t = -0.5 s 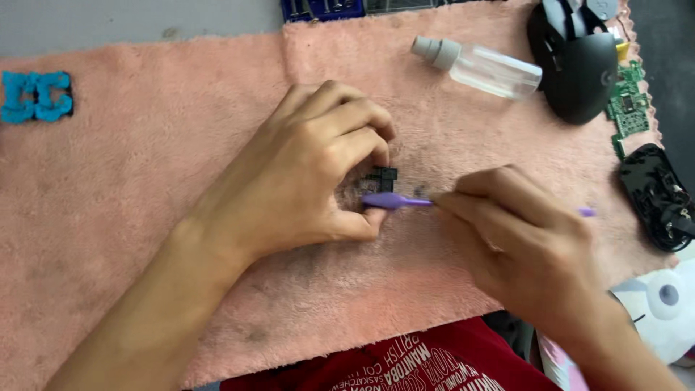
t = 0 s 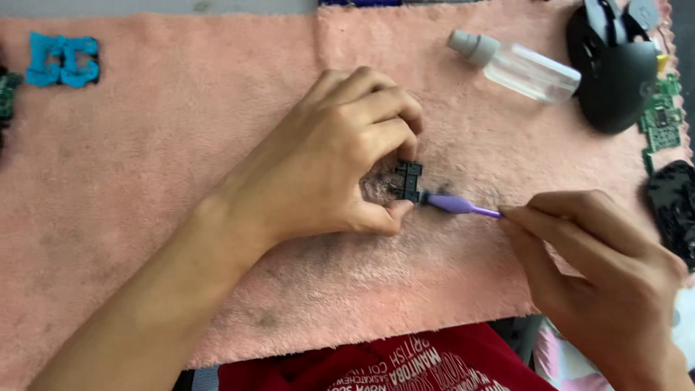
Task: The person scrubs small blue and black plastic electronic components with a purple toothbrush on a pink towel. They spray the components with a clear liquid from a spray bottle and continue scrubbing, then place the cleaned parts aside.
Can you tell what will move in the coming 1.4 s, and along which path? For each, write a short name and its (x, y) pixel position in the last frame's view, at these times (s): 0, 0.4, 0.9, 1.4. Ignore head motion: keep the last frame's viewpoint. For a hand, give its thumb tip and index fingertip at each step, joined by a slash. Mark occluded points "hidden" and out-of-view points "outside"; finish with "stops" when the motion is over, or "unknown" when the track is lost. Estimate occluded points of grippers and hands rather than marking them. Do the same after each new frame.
purple toothbrush: (508, 216) (523, 197) (553, 162) (582, 195)
small black plastic component: (408, 181) (412, 179) (423, 167) (398, 113)
left hand: (407, 223)/(405, 161) (407, 213)/(410, 160) (421, 200)/(426, 137) (372, 148)/(359, 62)
right hand: (509, 213)/(510, 221) (527, 193)/(518, 195) (515, 162)/(530, 132) (437, 150)/(412, 127)

